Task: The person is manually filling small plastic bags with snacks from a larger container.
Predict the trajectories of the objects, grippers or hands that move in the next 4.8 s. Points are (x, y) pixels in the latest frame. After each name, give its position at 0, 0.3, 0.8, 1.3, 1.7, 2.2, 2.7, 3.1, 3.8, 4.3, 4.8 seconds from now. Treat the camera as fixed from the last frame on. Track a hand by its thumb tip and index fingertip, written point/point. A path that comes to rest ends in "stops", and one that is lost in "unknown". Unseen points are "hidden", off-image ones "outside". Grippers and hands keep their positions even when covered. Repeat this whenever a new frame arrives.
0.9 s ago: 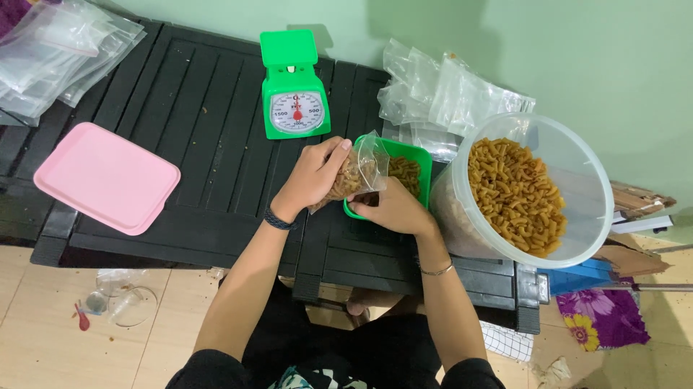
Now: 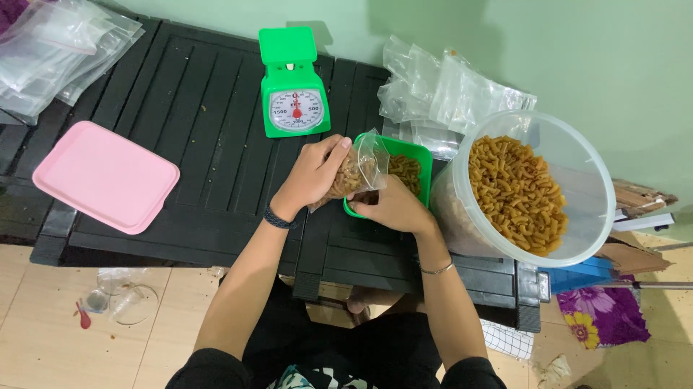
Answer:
right hand: (351, 203)/(352, 201) (352, 201)/(353, 201) (351, 199)/(353, 202) (353, 199)/(354, 202) (365, 168)/(366, 162) (386, 150)/(387, 147) (385, 150)/(382, 147) (383, 153)/(375, 151) (373, 170)/(363, 153) (350, 196)/(352, 196) (350, 200)/(353, 202)

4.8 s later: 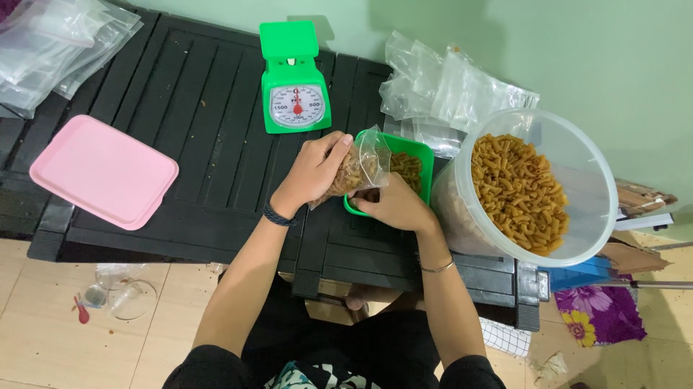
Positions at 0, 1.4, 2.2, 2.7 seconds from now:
right hand: (352, 197)/(354, 199) (398, 148)/(392, 147) (392, 150)/(388, 148) (399, 149)/(390, 148)

